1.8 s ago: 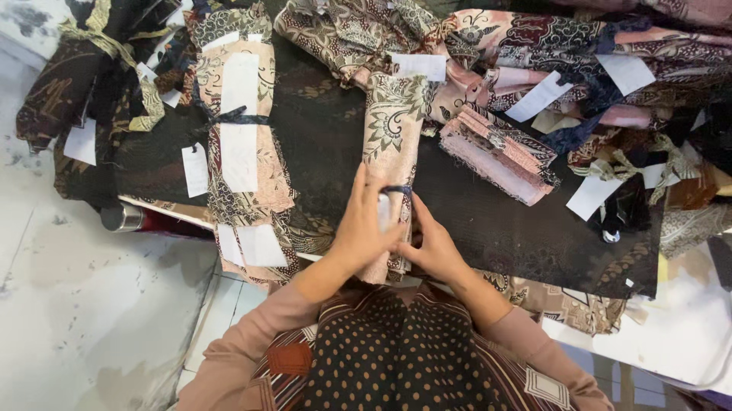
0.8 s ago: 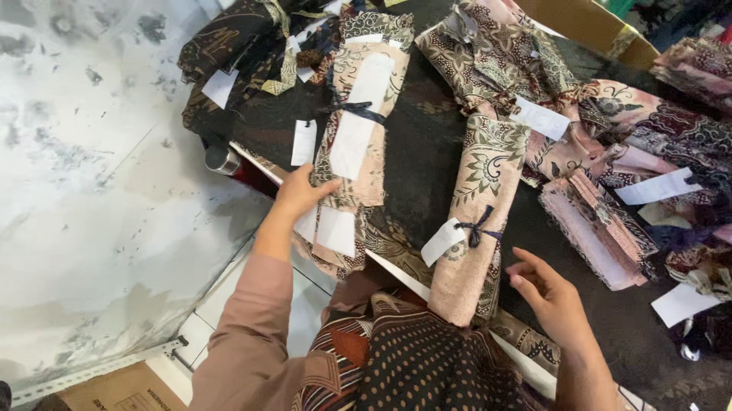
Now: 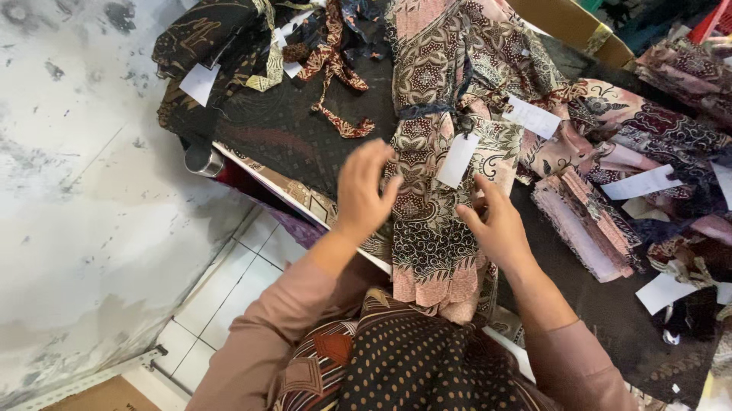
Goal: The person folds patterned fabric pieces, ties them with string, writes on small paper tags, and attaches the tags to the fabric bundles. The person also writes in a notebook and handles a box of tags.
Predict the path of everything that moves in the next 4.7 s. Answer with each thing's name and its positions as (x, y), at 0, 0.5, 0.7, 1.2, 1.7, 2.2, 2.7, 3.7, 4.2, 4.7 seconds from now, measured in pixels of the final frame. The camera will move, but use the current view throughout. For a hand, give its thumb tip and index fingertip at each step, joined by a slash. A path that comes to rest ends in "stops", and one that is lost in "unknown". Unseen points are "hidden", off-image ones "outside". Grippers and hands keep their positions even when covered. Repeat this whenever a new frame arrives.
long batik pieces with white interfacing: (432, 154) (434, 152) (430, 156) (363, 204) (364, 206) (382, 217) (379, 224) (360, 219) stops
pink fabric pieces with white strip: hidden hidden hidden (375, 118) (372, 118) (374, 102) (370, 97) (375, 128) (375, 128) (375, 122)
white paper tag on navy string: (457, 160) (454, 160) (453, 160) (329, 155) (323, 116) (373, 211) (368, 215) (380, 192) (459, 94) (478, 97)
navy tag string: (423, 110) (423, 109) (425, 110) (370, 110) (368, 119) (356, 131) (335, 168) (372, 131) (301, 148) (278, 153)
left hand: (400, 174)/(389, 148) (414, 174)/(406, 170) (402, 162)/(396, 144) (349, 179)/(367, 182) (315, 116)/(335, 104) (371, 226)/(379, 188) (383, 222)/(382, 190) (353, 146)/(354, 130) (254, 144)/(268, 137) (339, 203)/(341, 196)
right hand: (458, 209)/(477, 176) (461, 207)/(474, 187) (443, 211)/(460, 189) (354, 256)/(348, 230) (370, 210)/(366, 174) (356, 132)/(360, 124) (348, 161)/(340, 160) (394, 125)/(394, 123) (500, 100)/(486, 104) (376, 226)/(372, 172)

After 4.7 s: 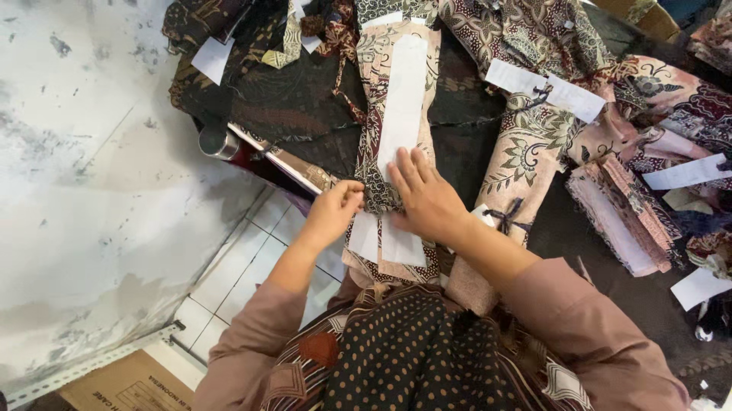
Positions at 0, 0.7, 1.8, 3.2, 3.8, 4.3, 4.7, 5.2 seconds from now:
long batik pieces with white interfacing: (385, 223) (385, 223) (385, 149) (345, 124) (361, 142) (385, 141) stops
pink fabric pieces with white strip: (400, 108) (392, 152) (634, 262) stops
black and pink floral fabric piece: hidden hidden hidden (390, 146) (448, 138) (414, 163) (437, 198) (430, 217)
olive dotted fabric piece: hidden hidden hidden (384, 187) (439, 177) (426, 230) (452, 118) (453, 141)
left hand: (358, 193)/(361, 186) (381, 149)/(382, 127) (360, 208)/(352, 192) (301, 90)/(329, 80) (325, 147)/(350, 137) (397, 211)/(383, 157) (418, 220)/(419, 178) (408, 202)/(416, 189)
right hand: (398, 218)/(396, 162) (391, 243)/(387, 204) (583, 261)/(616, 230) (382, 184)/(412, 148) (468, 143)/(470, 124) (447, 207)/(449, 156) (466, 194)/(476, 148) (447, 199)/(459, 191)

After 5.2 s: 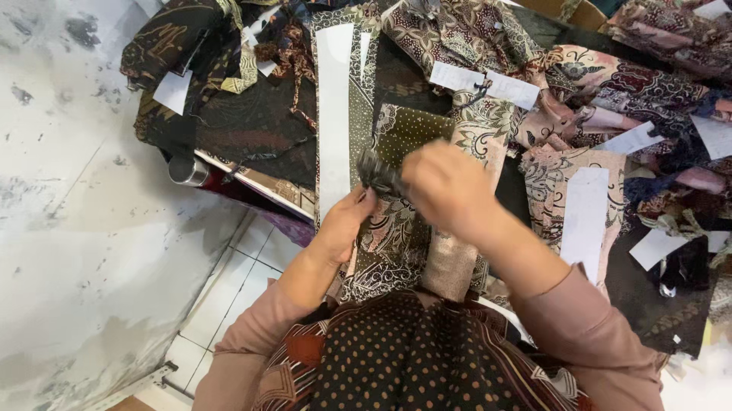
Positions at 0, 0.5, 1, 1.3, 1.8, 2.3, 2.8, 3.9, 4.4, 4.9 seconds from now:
black and pink floral fabric piece: (391, 205) (417, 211) (438, 196) (486, 164) (675, 258) (583, 242) stops
olive dotted fabric piece: (409, 137) (427, 145) (436, 248) (446, 244) (410, 197) (415, 197) (345, 151) (352, 150) stops
thin dark fabric string: hidden hidden (437, 219) (455, 229) (413, 197) (410, 211) (343, 128) (361, 140) (363, 142) (369, 133)
left hand: (374, 198)/(382, 186) (398, 219)/(391, 183) (428, 234)/(424, 212) (433, 247)/(430, 195) (380, 210)/(386, 173) (395, 236)/(406, 189) (329, 190)/(324, 166) (360, 145)/(359, 130) (358, 141)/(356, 138) (367, 139)/(365, 135)
right hand: (403, 185)/(411, 176) (440, 164)/(444, 159) (449, 155)/(453, 152) (532, 106)/(528, 111) outside (492, 235)/(477, 200) (369, 126)/(380, 95) (376, 141)/(378, 138) (370, 148)/(374, 129) (379, 143)/(379, 138)

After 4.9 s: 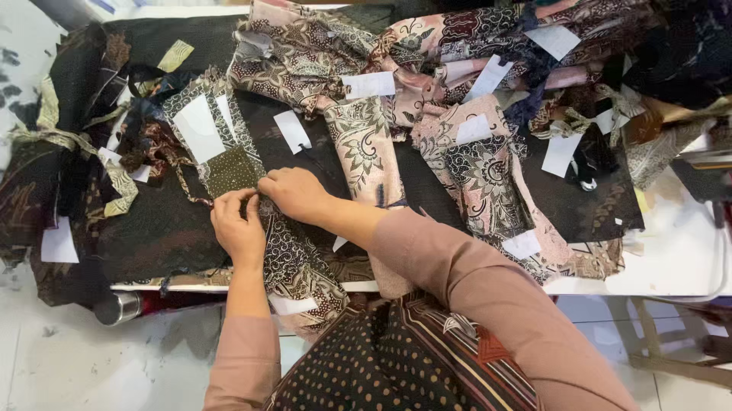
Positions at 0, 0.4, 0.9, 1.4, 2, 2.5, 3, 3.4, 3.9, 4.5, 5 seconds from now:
white paper tag on navy string: (292, 131) (292, 131) (292, 131) (292, 131) (292, 131) (292, 131) (292, 131) (292, 131) (262, 105) (284, 192) (293, 203)
navy tag string: (320, 166) (320, 166) (320, 166) (320, 166) (320, 166) (320, 166) (320, 166) (304, 191) (169, 257) (168, 265) (160, 262)
thin dark fabric string: (254, 192) (245, 202) (187, 239) outside (228, 216) (420, 198) (484, 201) stops
left hand: (257, 197)/(253, 194) (251, 206)/(249, 199) (173, 239)/(179, 240) outside (153, 220)/(167, 210) (337, 246)/(332, 249) (223, 233)/(214, 226) (213, 272)/(202, 274) (114, 275)/(110, 281) (138, 280)/(151, 280) (123, 279)/(137, 277)
right hand: (270, 194)/(267, 190) (283, 158)/(289, 168) (265, 233)/(249, 209) (248, 250)/(223, 203) (345, 178)/(345, 193) (511, 150)/(513, 151) (513, 146)/(519, 123) (306, 182)/(311, 171) (286, 140)/(280, 131) (295, 185)/(274, 186) (301, 188)/(288, 193)

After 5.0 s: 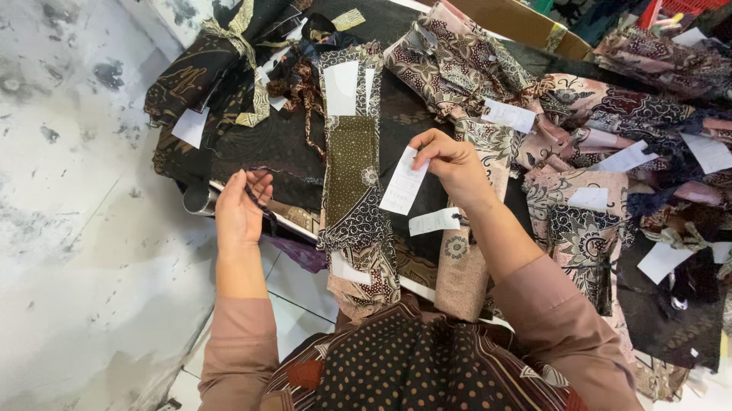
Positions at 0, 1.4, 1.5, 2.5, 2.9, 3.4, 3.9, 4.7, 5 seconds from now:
white paper tag on navy string: (404, 180) (370, 178) (362, 243) (330, 195) (307, 213) (370, 136) (384, 234) (436, 100) (429, 90)
navy tag string: (280, 175) (306, 153) (352, 148) (356, 175) (357, 172) (363, 164) (366, 170) (304, 172) (334, 161)
left hand: (239, 175)/(249, 179) (276, 125)/(283, 127) (335, 148)/(338, 146) (334, 182)/(328, 181) (315, 195)/(309, 196) (351, 168)/(341, 132) (357, 179)/(363, 152) (255, 169)/(217, 151) (246, 172)/(206, 148)
right hand: (426, 169)/(418, 168) (402, 186)/(396, 173) (387, 224)/(371, 205) (366, 172)/(368, 165) (393, 169)/(399, 166) (388, 165)/(394, 155) (377, 173)/(376, 166) (465, 118)/(481, 105) (624, 200)/(617, 192)

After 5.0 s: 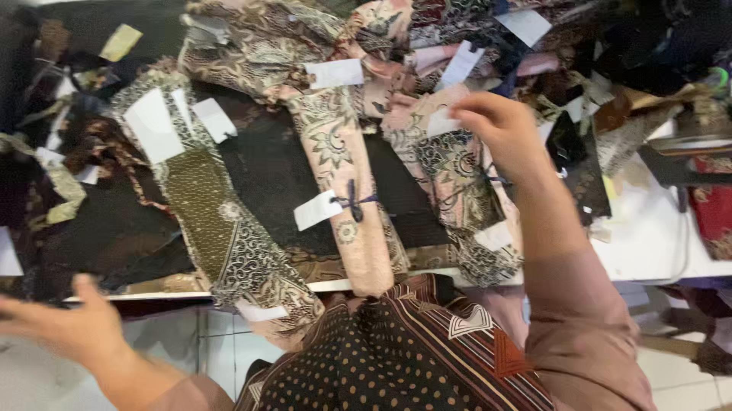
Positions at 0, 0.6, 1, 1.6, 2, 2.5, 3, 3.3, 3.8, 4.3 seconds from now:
navy tag string: (178, 219) (228, 157) stops
thin dark fabric string: (486, 177) (458, 218) (458, 189) (423, 207) stops
white paper tag: (525, 145) (525, 145) (525, 145) (518, 122) (550, 123) (500, 121) stops
left hand: (89, 280)/(6, 291) (467, 226)/(471, 202) (393, 191)/(389, 193) (349, 214)/(342, 212) (349, 210)/(345, 206) stops
right hand: (463, 118)/(457, 112) (480, 222)/(478, 213) (543, 195)/(544, 195) (514, 133)/(513, 132) (566, 132)/(566, 128) (596, 92)/(591, 89) (567, 75)/(568, 88) (567, 75)/(564, 79) (572, 76)/(572, 80) (581, 77)/(582, 88)

